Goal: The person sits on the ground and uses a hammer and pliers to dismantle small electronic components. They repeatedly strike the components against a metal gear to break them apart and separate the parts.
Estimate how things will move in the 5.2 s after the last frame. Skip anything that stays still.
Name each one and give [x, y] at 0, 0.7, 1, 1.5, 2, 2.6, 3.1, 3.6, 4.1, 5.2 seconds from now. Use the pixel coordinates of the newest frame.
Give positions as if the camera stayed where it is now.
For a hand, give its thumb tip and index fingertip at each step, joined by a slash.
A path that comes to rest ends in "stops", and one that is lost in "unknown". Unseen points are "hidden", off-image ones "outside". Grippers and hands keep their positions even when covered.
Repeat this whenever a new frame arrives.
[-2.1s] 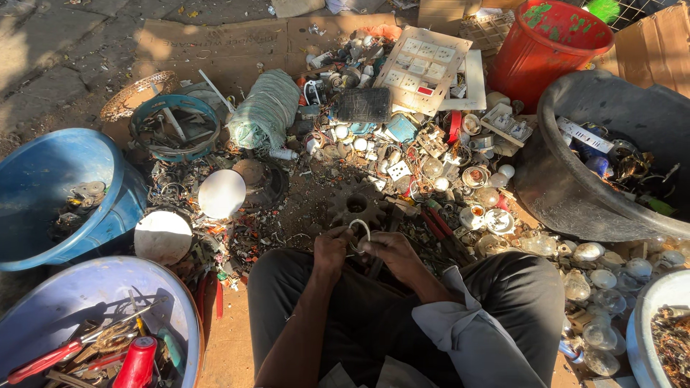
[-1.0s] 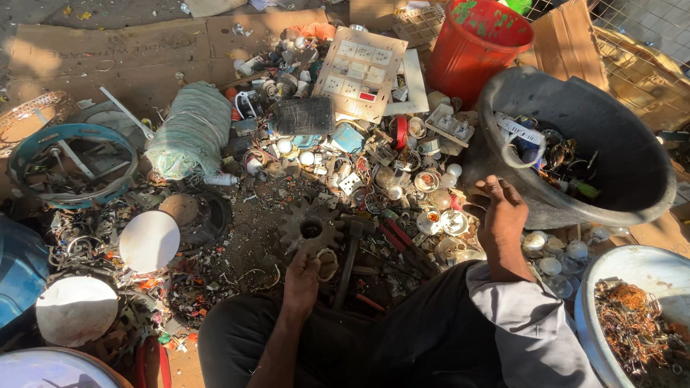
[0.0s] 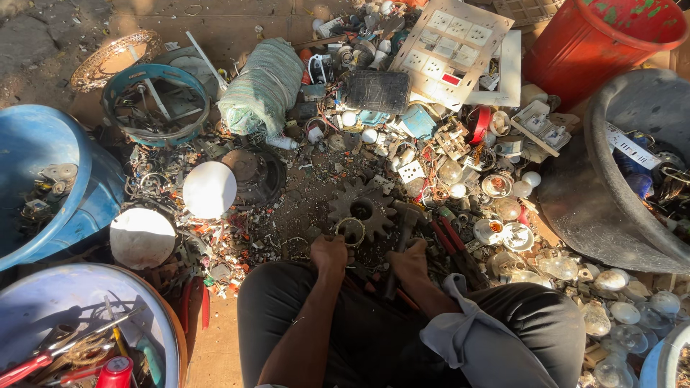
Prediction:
metal hammer: [403, 235] [478, 254] [368, 229] [513, 271] [409, 208] [387, 221] [365, 228] [362, 232] [377, 216] [446, 230]
right hand: [391, 253]/[409, 246] [405, 241]/[414, 245] [372, 261]/[384, 266] [416, 261]/[416, 244] [403, 252]/[402, 252] [389, 248]/[396, 263] [373, 250]/[387, 261] [373, 257]/[387, 265] [383, 245]/[387, 263] [406, 251]/[410, 242]

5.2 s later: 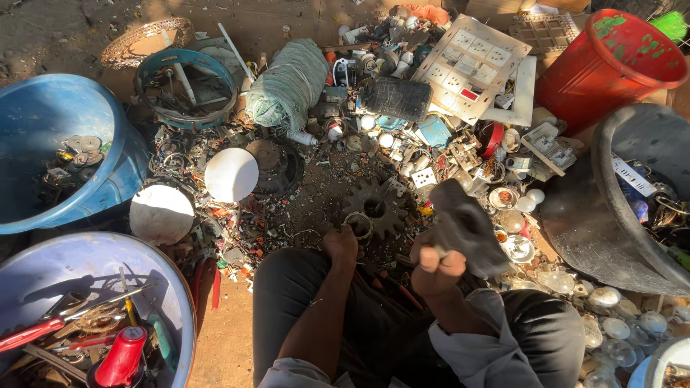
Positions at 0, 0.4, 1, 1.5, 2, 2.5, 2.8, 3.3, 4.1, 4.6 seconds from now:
metal hammer: [461, 232] [412, 207] [382, 227] [522, 227] [398, 230] [398, 222] [387, 225] [547, 268] [467, 231] [444, 201]
left hand: [348, 228]/[338, 230] [348, 230]/[343, 229] [350, 231]/[345, 232] [345, 232]/[329, 228] [353, 238]/[353, 247] [355, 233]/[350, 241] [351, 231]/[345, 235] [346, 245]/[344, 248] [350, 233]/[348, 234] [350, 232]/[344, 231]
right hand: [421, 250]/[424, 242] [412, 241]/[413, 257] [385, 256]/[396, 273] [455, 260]/[443, 254] [402, 253]/[409, 271] [394, 253]/[403, 257] [393, 251]/[405, 269] [446, 259]/[442, 253] [426, 256]/[420, 256] [431, 249]/[425, 254]

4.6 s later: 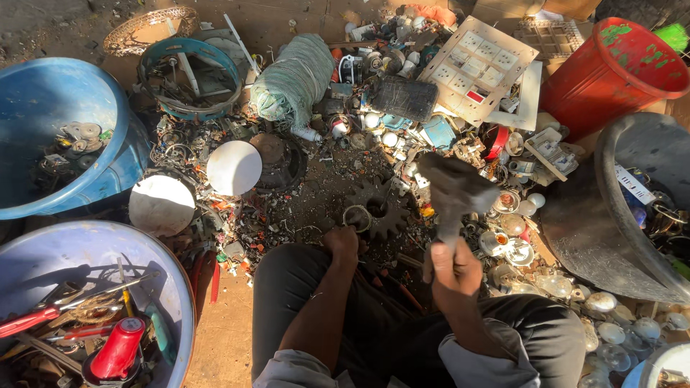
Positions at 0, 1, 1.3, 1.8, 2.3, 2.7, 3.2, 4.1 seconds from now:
metal hammer: [454, 202] [390, 222] [398, 239] [411, 244] stops
cream ring-shaped socket part: [357, 219] [357, 218] [354, 206] [396, 239] [396, 248] [396, 272] [620, 210] hidden
left hand: [352, 228]/[346, 227] [352, 225]/[347, 223] [349, 215]/[353, 216] [381, 239]/[387, 245] [381, 244]/[383, 247] [382, 253]/[391, 263] [331, 224]/[326, 225] [302, 214]/[287, 205]
right hand: [438, 249]/[431, 253] [400, 247]/[405, 254] [401, 257]/[401, 272] [402, 255]/[399, 256] [407, 253]/[404, 245] [406, 265]/[401, 262] [613, 228]/[607, 221] [504, 167]/[507, 166]

